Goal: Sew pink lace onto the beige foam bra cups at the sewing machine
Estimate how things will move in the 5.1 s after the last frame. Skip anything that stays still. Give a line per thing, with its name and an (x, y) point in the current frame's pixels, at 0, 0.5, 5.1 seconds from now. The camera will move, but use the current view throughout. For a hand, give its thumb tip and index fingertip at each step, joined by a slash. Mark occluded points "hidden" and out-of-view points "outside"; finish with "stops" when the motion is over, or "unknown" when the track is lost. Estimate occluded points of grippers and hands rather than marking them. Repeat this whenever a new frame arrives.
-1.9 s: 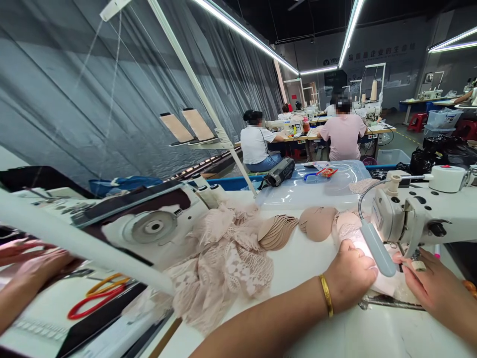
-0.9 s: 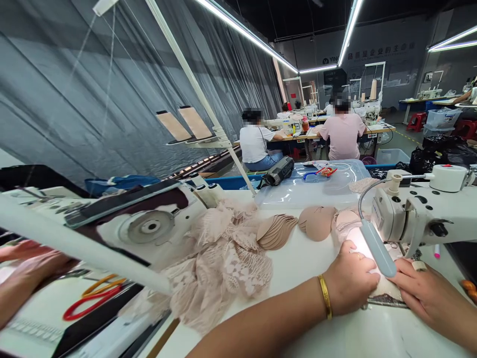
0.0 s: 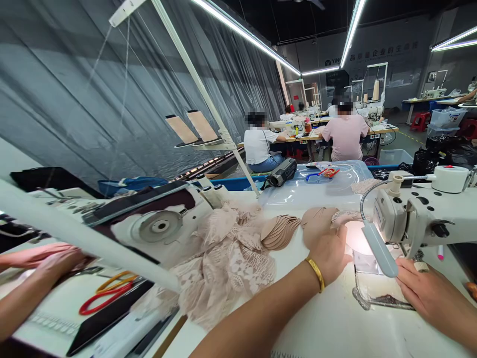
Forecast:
left hand: (349, 255)/(346, 236) (337, 246)/(350, 230) unknown
right hand: (401, 280)/(397, 288) (402, 280)/(390, 282) (250, 321)/(247, 309)

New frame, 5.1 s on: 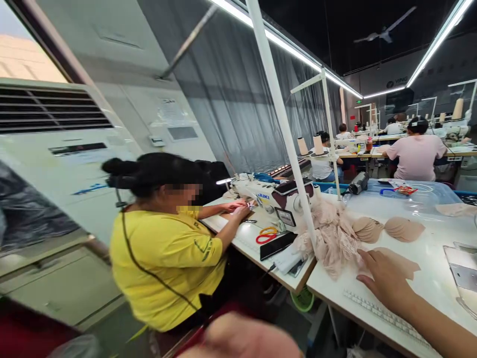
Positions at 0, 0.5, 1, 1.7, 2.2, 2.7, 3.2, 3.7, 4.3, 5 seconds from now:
pink lace piece: hidden (340, 246) (368, 237) (433, 323) (462, 336) outside outside (474, 324) outside outside
beige foam bra cup: (398, 264) (398, 264) (398, 264) (398, 264) (398, 264) (398, 264) (398, 264) (398, 264) (400, 253) outside
right hand: (363, 270)/(358, 264) (345, 246)/(350, 248) (383, 211)/(383, 228) unknown

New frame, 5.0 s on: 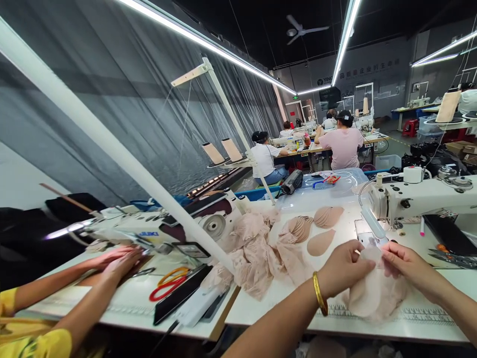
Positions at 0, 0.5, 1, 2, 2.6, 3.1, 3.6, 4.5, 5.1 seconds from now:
pink lace piece: (388, 288) (392, 295) (360, 245) (342, 243) (342, 240) (346, 234) (348, 229) (348, 226) (345, 262)
beige foam bra cup: (368, 286) (375, 304) (361, 250) hidden hidden hidden hidden hidden (361, 266)
left hand: (369, 257)/(363, 259) (385, 295)/(374, 261) (361, 262)/(355, 264) (367, 260)/(362, 263) (373, 258)/(364, 263) (374, 256)/(369, 257) (372, 251)/(369, 250) (358, 242)/(371, 240) (322, 273)/(322, 256)
right hand: (379, 248)/(380, 263) (377, 268)/(381, 276) (383, 257)/(373, 260) (381, 262)/(371, 261) (383, 258)/(375, 259) (385, 255)/(380, 260) (386, 254)/(383, 258) (386, 253)/(382, 256) (372, 263)/(373, 253)

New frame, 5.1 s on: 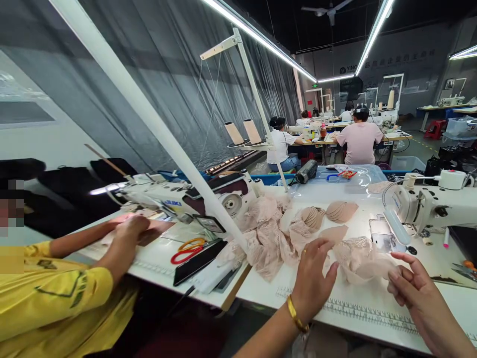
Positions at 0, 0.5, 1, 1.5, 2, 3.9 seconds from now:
pink lace piece: (359, 261) (372, 288) (376, 293) (392, 283) (401, 293) (403, 279)
beige foam bra cup: (377, 268) (384, 314) (388, 318) (383, 294) (392, 278) (394, 266)
left hand: (334, 267)/(336, 250) (373, 288)/(372, 271) (373, 282)/(376, 277) (376, 276)/(383, 273) (378, 279)/(386, 287) (374, 259)/(373, 259)
right hand: (392, 267)/(389, 256) (397, 333)/(394, 307) (405, 310)/(399, 291) (405, 315)/(405, 275) (404, 260)/(392, 267) (409, 260)/(408, 270)

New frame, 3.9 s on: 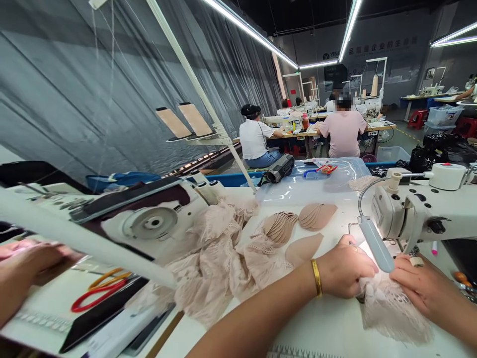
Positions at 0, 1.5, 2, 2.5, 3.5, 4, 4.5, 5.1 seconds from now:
pink lace piece: (391, 306) (377, 271) (381, 273) (378, 271) (375, 267) (376, 267) (371, 264) (357, 249)
beige foam bra cup: (380, 288) (370, 265) (372, 268) (370, 268) (368, 258) (368, 259) (366, 259) (362, 252)
left hand: (355, 281)/(354, 283) (373, 297)/(360, 270) (356, 288)/(362, 285) (353, 272)/(365, 278) (358, 269)/(365, 270) (359, 271)/(365, 272) (358, 268)/(362, 267) (368, 281)/(362, 281)
right hand: (398, 278)/(396, 290) (400, 270)/(393, 273) (414, 295)/(408, 295) unknown

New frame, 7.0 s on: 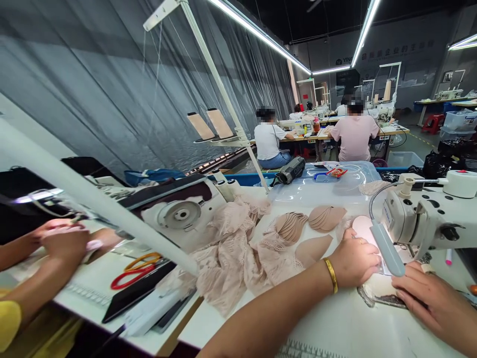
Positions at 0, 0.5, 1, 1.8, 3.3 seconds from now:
pink lace piece: (352, 234) (348, 243) stops
pink lace piece: hidden (275, 280) outside outside (347, 354)
left hand: (377, 270)/(371, 268) (328, 328)/(325, 293) outside (346, 351)/(345, 294) (290, 224)/(286, 218)

